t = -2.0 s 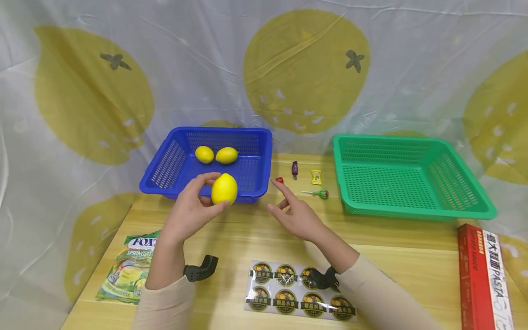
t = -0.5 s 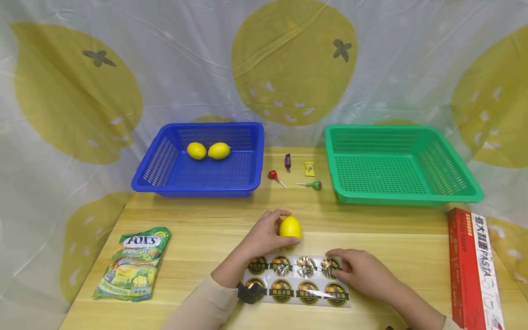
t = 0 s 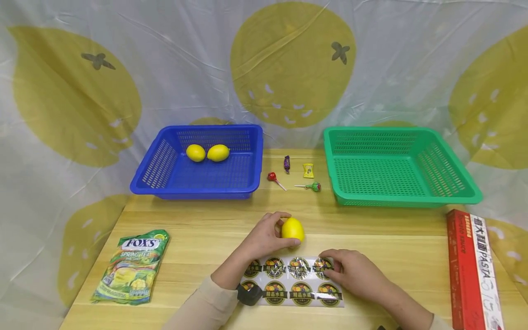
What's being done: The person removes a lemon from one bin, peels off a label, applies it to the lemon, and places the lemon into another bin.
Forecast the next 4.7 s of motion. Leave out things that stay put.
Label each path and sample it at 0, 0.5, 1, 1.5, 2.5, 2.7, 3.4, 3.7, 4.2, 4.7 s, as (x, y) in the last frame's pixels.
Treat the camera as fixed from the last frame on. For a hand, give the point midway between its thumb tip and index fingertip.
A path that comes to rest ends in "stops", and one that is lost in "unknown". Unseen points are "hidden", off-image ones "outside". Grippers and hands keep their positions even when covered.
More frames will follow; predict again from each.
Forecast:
yellow lemon: (293, 232) (316, 206) stops
round black and gold label: (323, 268) (323, 268) (322, 268) (323, 267) (325, 268) (326, 266) (312, 246) (307, 242) (305, 241) (314, 212)
left hand: (290, 230) (287, 227) (278, 252) (274, 275) (273, 275) (273, 275) (290, 259) (293, 253) (289, 245) (301, 210)
right hand: (316, 267) (316, 267) (316, 267) (316, 265) (320, 267) (323, 263) (315, 254) (309, 252) (310, 243) (318, 217)

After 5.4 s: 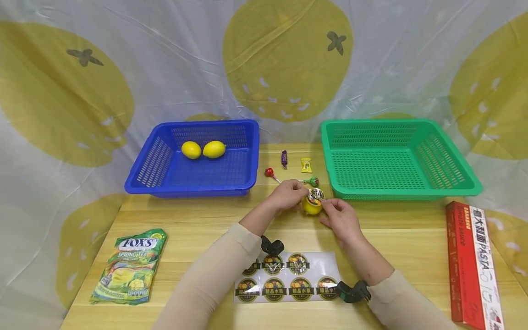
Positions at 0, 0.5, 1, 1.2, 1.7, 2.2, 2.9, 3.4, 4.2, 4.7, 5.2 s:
yellow lemon: (312, 204) (312, 205) (304, 202) (300, 200) (296, 201) (297, 203) (295, 204) (304, 213) (295, 209) (288, 214) (288, 214)
round black and gold label: (315, 196) (315, 200) (304, 203) (301, 204) (299, 204) (299, 206) (296, 206) (300, 214) (294, 211) (285, 217) (284, 217)
left hand: (303, 194) (303, 198) (290, 203) (286, 204) (283, 206) (284, 209) (285, 211) (291, 217) (288, 202) (287, 201) (279, 199)
right hand: (318, 203) (317, 206) (310, 207) (307, 207) (305, 207) (306, 209) (302, 210) (296, 203) (293, 201) (287, 208) (286, 207)

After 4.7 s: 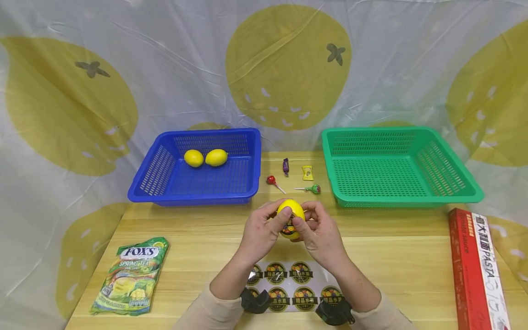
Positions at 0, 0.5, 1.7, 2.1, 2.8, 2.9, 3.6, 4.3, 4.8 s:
yellow lemon: (290, 219) (290, 220) (309, 214) (305, 214) (300, 216) (298, 216) (300, 219) (301, 218) (333, 182)
round black and gold label: (287, 224) (286, 224) (308, 216) (308, 215) (299, 217) (296, 218) (301, 221) (303, 219) (338, 184)
left hand: (289, 207) (281, 206) (295, 218) (298, 213) (296, 218) (295, 218) (295, 221) (297, 218) (327, 184)
right hand: (289, 214) (288, 213) (304, 206) (312, 211) (308, 208) (307, 208) (376, 210) (389, 196) (388, 196)

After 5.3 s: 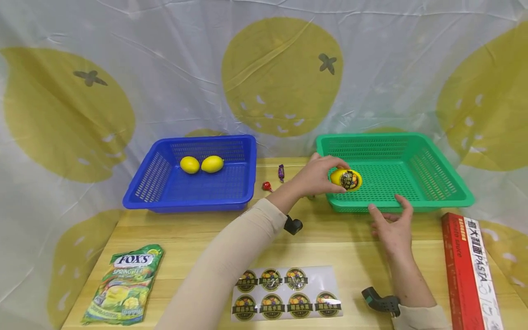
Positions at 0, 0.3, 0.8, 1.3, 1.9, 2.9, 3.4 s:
left hand: (343, 181) (346, 184) (348, 188) (351, 178) (309, 198) (205, 165) (210, 142)
right hand: (381, 200) (380, 200) (381, 200) (381, 200) (382, 200) (256, 193) (239, 179)

